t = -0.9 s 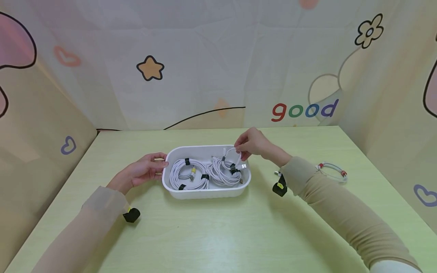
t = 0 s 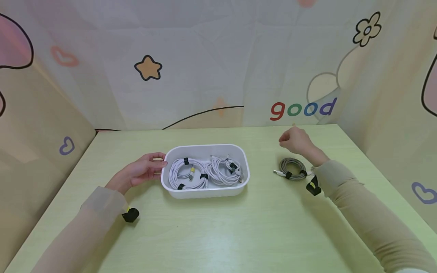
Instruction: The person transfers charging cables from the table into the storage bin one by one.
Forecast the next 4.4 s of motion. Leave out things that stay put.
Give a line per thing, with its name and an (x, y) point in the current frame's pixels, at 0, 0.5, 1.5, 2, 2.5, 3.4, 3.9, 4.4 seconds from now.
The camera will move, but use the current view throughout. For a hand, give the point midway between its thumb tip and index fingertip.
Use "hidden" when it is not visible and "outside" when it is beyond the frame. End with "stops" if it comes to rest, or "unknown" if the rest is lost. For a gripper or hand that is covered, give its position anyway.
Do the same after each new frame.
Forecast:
gray coiled cable with black ties: (293, 169) (293, 169) (291, 166) (287, 162) (278, 156) (263, 149) (253, 147) (239, 148)
right hand: (278, 143) (289, 159) (289, 158) (286, 155) (278, 150) (264, 144) (256, 142) (244, 143)

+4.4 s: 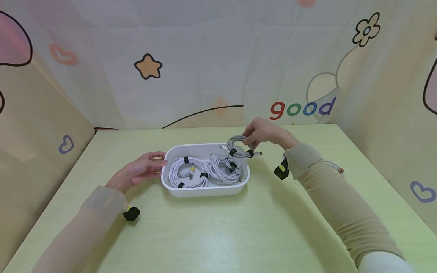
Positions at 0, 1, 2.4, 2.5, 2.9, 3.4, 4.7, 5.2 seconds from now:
gray coiled cable with black ties: (240, 147) (217, 151) (190, 175) stops
white cable with red ties: (332, 168) (332, 168) (332, 168) (332, 168) (332, 168) (332, 168) (330, 170) (322, 167)
right hand: (244, 142) (221, 145) (201, 153) (205, 150) (229, 139) (256, 132) (322, 159) (320, 162)

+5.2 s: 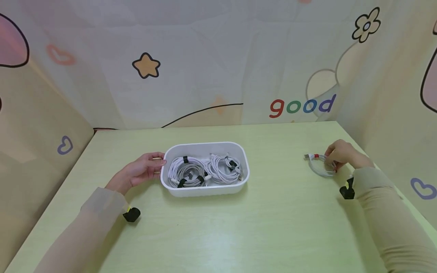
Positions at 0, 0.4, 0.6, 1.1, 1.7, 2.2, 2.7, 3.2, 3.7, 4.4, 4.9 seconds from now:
white cable with red ties: (322, 165) (317, 163) (314, 160) (306, 156) (296, 153) (286, 149) (278, 146) (269, 144) (257, 143) (234, 145) (220, 149)
right hand: (320, 159) (317, 157) (314, 155) (307, 152) (296, 148) (288, 145) (280, 142) (271, 140) (260, 138) (239, 140) (226, 144)

